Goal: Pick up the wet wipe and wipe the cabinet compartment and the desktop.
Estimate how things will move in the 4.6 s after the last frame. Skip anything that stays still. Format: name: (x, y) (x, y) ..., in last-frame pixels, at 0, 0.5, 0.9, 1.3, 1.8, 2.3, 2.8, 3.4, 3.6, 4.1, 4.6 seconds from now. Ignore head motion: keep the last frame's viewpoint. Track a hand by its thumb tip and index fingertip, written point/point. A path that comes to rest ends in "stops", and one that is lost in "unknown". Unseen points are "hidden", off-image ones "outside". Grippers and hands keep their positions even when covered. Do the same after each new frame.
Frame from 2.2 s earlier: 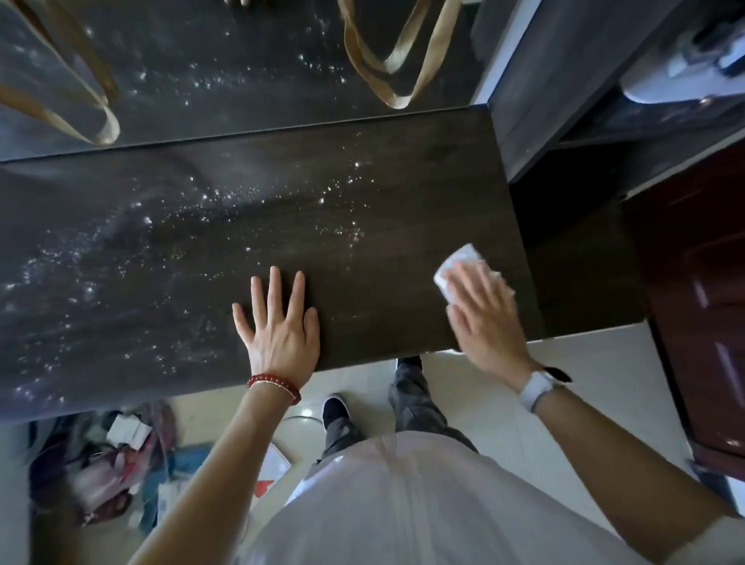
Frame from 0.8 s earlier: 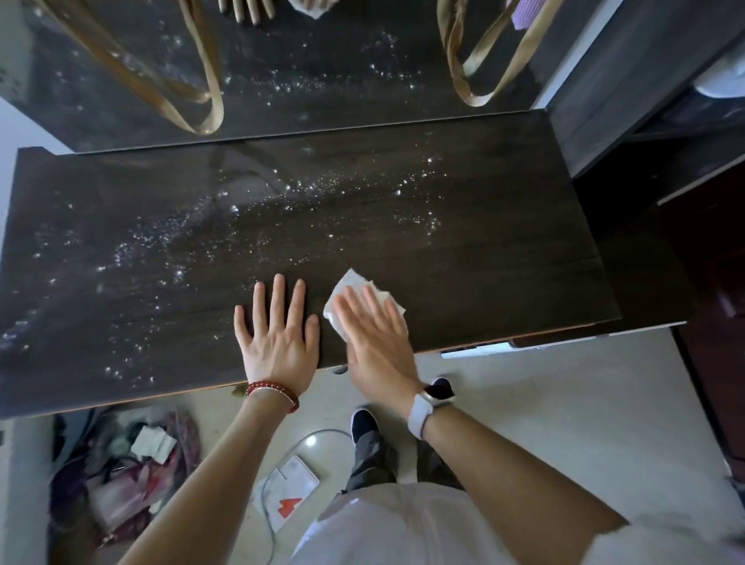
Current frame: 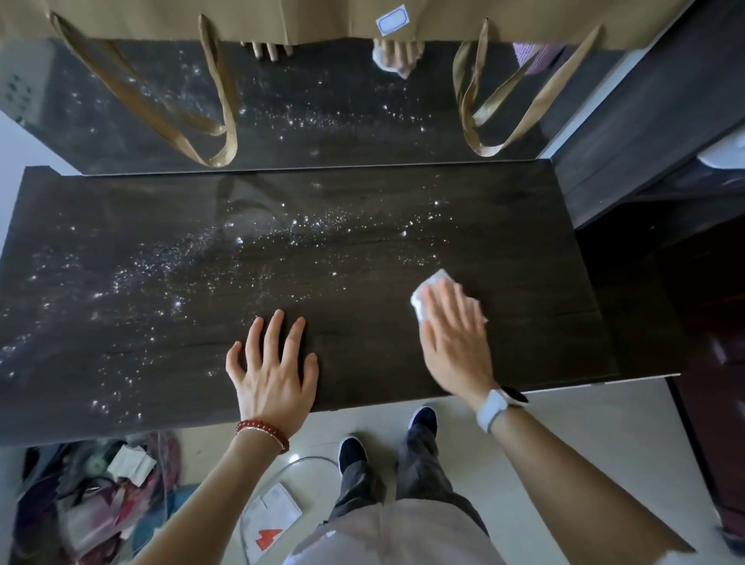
white wet wipe: (439, 297) (394, 283) (332, 253) (364, 185) (366, 194) (252, 228) (287, 287) (352, 263) (202, 332) (197, 356) (387, 265)
left hand: (310, 353)/(297, 327) (282, 277)/(268, 247) (286, 277)/(266, 255) (281, 274)/(267, 251) (157, 294)/(136, 266) (130, 294)/(110, 265) (129, 297)/(115, 269) (130, 296)/(113, 267) (130, 296)/(112, 266) (94, 345)/(75, 312) (165, 342)/(157, 308)
right hand: (426, 320)/(423, 295) (397, 309)/(379, 283) (331, 281)/(313, 259) (345, 200)/(349, 174) (338, 204)/(359, 179) (240, 253)/(238, 226) (276, 317)/(268, 284) (329, 277)/(343, 248) (178, 375)/(171, 344) (170, 397)/(169, 359) (362, 270)/(375, 252)

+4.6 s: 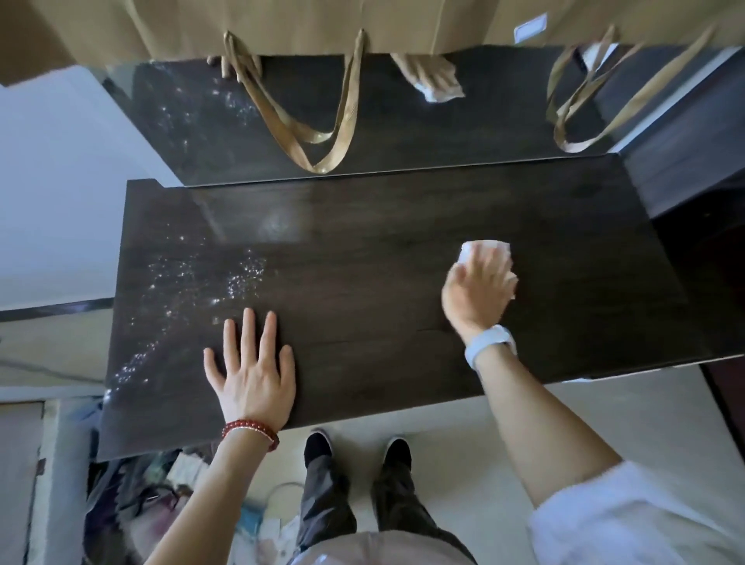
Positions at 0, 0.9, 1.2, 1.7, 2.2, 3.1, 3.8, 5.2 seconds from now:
white wet wipe: (485, 261) (318, 333) (150, 384) (128, 413) (145, 343) (211, 295) (147, 270) (247, 221)
left hand: (284, 344)/(271, 312) (354, 348)/(336, 311) (190, 383)/(158, 353) (174, 416)/(145, 382) (185, 347)/(155, 314) (244, 307)/(225, 273) (179, 277)/(152, 248) (267, 242)/(263, 202)
right hand: (463, 266)/(469, 249) (408, 323)/(418, 287) (346, 340)/(360, 299) (350, 337)/(356, 297) (345, 331)/(357, 292) (345, 322)/(354, 287) (341, 323)/(355, 288) (335, 312)/(352, 278)

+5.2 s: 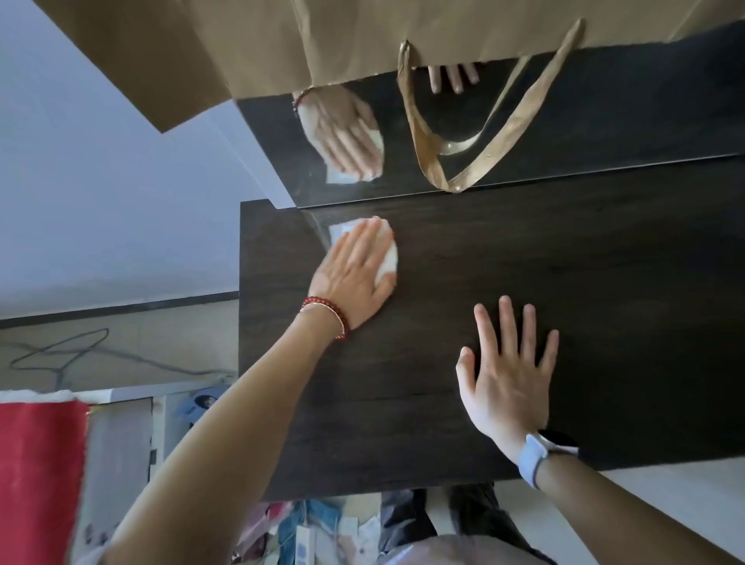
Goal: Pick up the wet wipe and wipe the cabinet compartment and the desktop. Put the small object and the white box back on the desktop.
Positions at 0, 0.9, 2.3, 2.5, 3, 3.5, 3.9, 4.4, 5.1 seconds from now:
white wet wipe: (364, 245) (276, 254) (530, 358) (432, 347) (257, 465) (471, 428) outside outside outside
left hand: (386, 268)/(381, 223) (305, 270)/(287, 230) (572, 394)/(556, 342) (465, 362)/(441, 317) (293, 458)/(260, 425) (486, 468)/(504, 438) outside outside outside
right hand: (468, 352)/(482, 310) (469, 351)/(484, 309) (614, 392)/(608, 347) (613, 390)/(611, 347) (536, 415)/(551, 368) (564, 435)/(552, 397) outside outside unknown

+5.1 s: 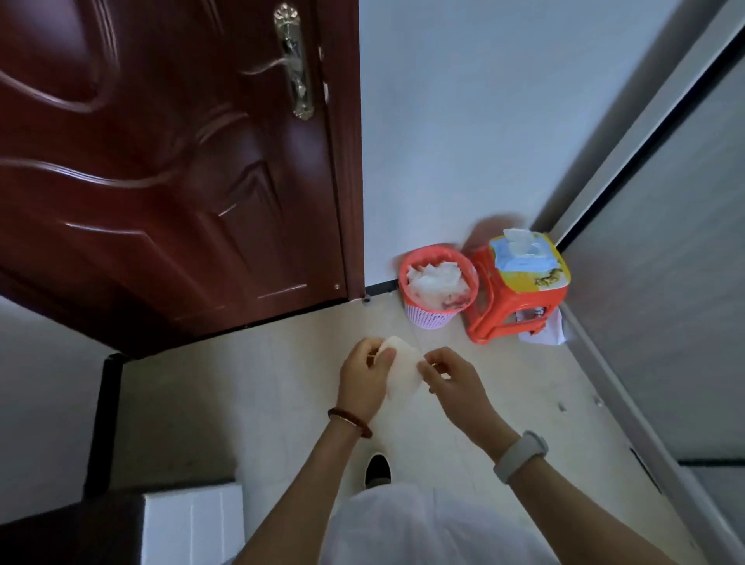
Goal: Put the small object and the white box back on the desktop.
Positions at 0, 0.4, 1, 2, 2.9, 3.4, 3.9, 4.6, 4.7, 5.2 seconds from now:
white wet wipe: (400, 366) (479, 265) (456, 236) hidden hidden hidden hidden hidden hidden hidden
left hand: (390, 348)/(391, 350) (427, 263)/(414, 245) (424, 238)/(417, 223) (240, 283)/(212, 280) outside outside outside outside outside outside
right hand: (419, 364)/(421, 369) (489, 254)/(488, 254) (453, 249)/(452, 243) (299, 221)/(286, 226) outside outside outside outside outside outside

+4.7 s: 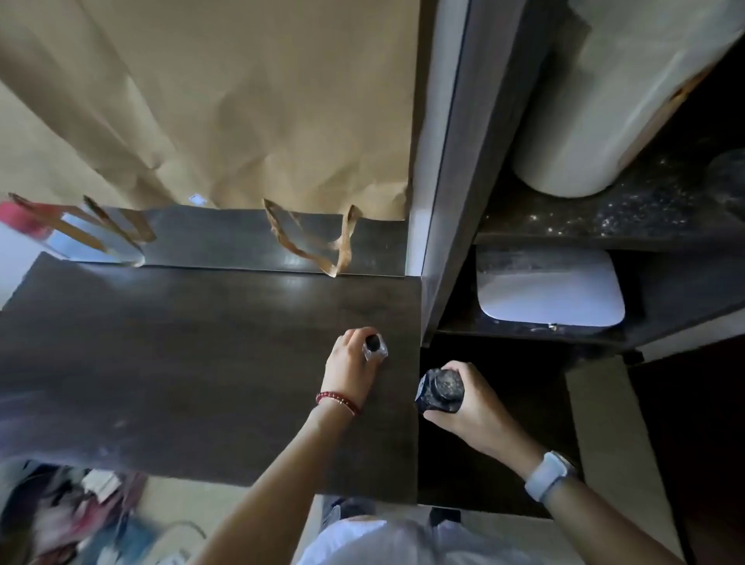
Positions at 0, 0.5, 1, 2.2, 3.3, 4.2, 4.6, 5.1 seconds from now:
small clear bottle with black cap: (374, 347) (402, 283) (394, 291) stops
dark ink bottle: (440, 391) (419, 395) (307, 394) (52, 278) (45, 277) stops
left hand: (381, 355)/(375, 339) (392, 291)/(401, 269) (236, 378)/(238, 358) (8, 312)/(17, 302) (292, 379)/(304, 355) (518, 327)/(529, 283) (543, 305)/(523, 255) (520, 292)/(518, 267)
right hand: (424, 413)/(437, 376) (393, 406)/(426, 378) (288, 419)/(308, 381) (40, 292)/(59, 264) (351, 422)/(358, 403) (580, 360)/(590, 333) (598, 320)/(611, 311) (597, 326)/(603, 316)

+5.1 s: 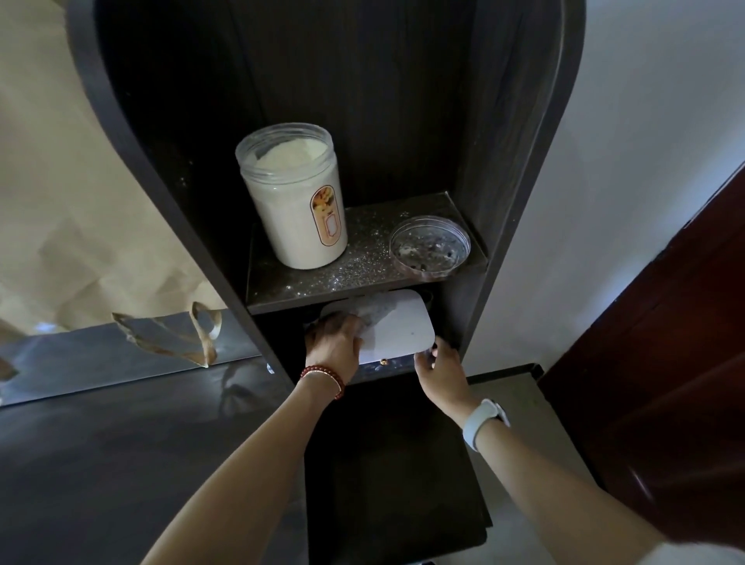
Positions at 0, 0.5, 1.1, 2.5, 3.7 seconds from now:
small clear plastic compartment case: (356, 311) (390, 442) (397, 472) stops
white box with gold clasp: (387, 328) (387, 328) (387, 328) (382, 408) (32, 504)
left hand: (357, 339)/(354, 319) (376, 475)/(375, 426) (346, 503)/(341, 463) (352, 447)/(311, 411) outside
right hand: (417, 352)/(426, 342) (421, 434)/(417, 436) (429, 474)/(427, 471) (425, 423)/(437, 403) (71, 514)/(101, 483)

